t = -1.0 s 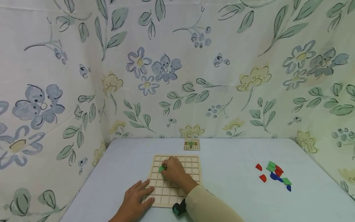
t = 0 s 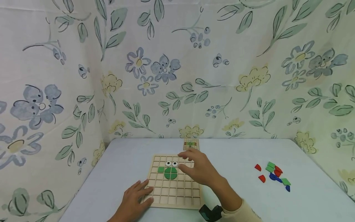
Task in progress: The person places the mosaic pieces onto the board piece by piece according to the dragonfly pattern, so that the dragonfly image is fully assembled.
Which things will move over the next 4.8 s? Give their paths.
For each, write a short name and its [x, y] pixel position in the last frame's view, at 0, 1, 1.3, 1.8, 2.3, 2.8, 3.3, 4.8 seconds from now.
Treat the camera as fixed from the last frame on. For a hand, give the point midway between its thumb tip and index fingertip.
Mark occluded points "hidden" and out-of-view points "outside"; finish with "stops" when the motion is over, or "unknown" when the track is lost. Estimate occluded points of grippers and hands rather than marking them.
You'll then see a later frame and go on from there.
green square tile: [270, 168] [270, 168] [270, 168] [270, 168] [270, 168] [270, 168] [269, 168] [267, 157]
right hand: [177, 163] [221, 159] [236, 156] [256, 155] [266, 157] [274, 164] [273, 170] [271, 161]

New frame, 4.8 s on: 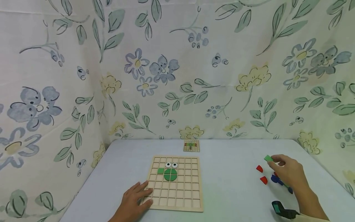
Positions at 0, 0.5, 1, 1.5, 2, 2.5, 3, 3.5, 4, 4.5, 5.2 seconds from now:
green square tile: [268, 158] [263, 153] [254, 155] [231, 157] [194, 162] [171, 167] [164, 172] [160, 175] stops
right hand: [272, 162] [265, 156] [256, 158] [232, 161] [194, 166] [171, 169] [161, 172] [159, 177] [159, 179] [160, 180] [170, 168]

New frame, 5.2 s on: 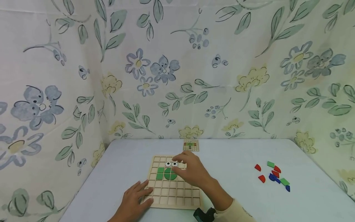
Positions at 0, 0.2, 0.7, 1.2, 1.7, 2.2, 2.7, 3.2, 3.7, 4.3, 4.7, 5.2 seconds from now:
red quarter-circle tile: [258, 168] [258, 168] [258, 168] [258, 168] [258, 168] [257, 167] [253, 167] [248, 159] [239, 153] [192, 154] [171, 160] [159, 164]
right hand: [171, 166] [181, 168] [217, 163] [250, 154] [259, 161] [257, 169] [257, 171] [251, 162] [241, 155] [193, 156] [171, 162] [159, 165]

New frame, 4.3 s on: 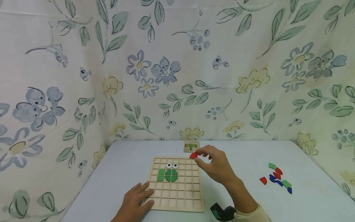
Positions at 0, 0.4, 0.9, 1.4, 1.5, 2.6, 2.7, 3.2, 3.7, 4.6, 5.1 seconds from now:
red quarter-circle tile: [194, 155] [172, 161] [160, 165] [156, 169] [155, 170] stops
right hand: [194, 158] [172, 163] [160, 167] [156, 170] [155, 171] [162, 159] [166, 157] [196, 159] [231, 164] [267, 174] [262, 181]

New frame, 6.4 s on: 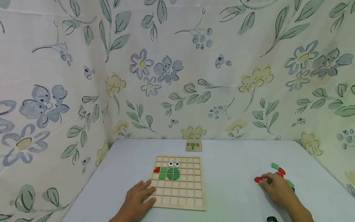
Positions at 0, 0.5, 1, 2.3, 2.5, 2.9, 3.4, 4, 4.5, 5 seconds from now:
red quarter-circle tile: [258, 179] [256, 164] [233, 164] [167, 168] [161, 170] [157, 173] [155, 175] stops
right hand: [261, 181] [258, 167] [234, 166] [167, 169] [161, 171] [158, 175] [157, 177] [160, 168] [182, 163] [214, 167]

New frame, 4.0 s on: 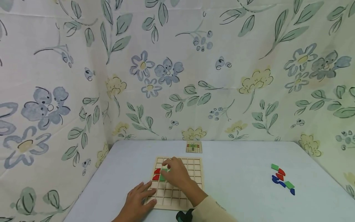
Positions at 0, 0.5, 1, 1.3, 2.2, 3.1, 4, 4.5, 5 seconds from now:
green square tile: [290, 185] [290, 185] [290, 185] [290, 185] [290, 185] [292, 178] [264, 163] [232, 161] [205, 161]
right hand: [161, 169] [183, 164] [215, 168] [243, 169] [295, 178] [296, 182] [266, 166] [234, 164] [207, 163]

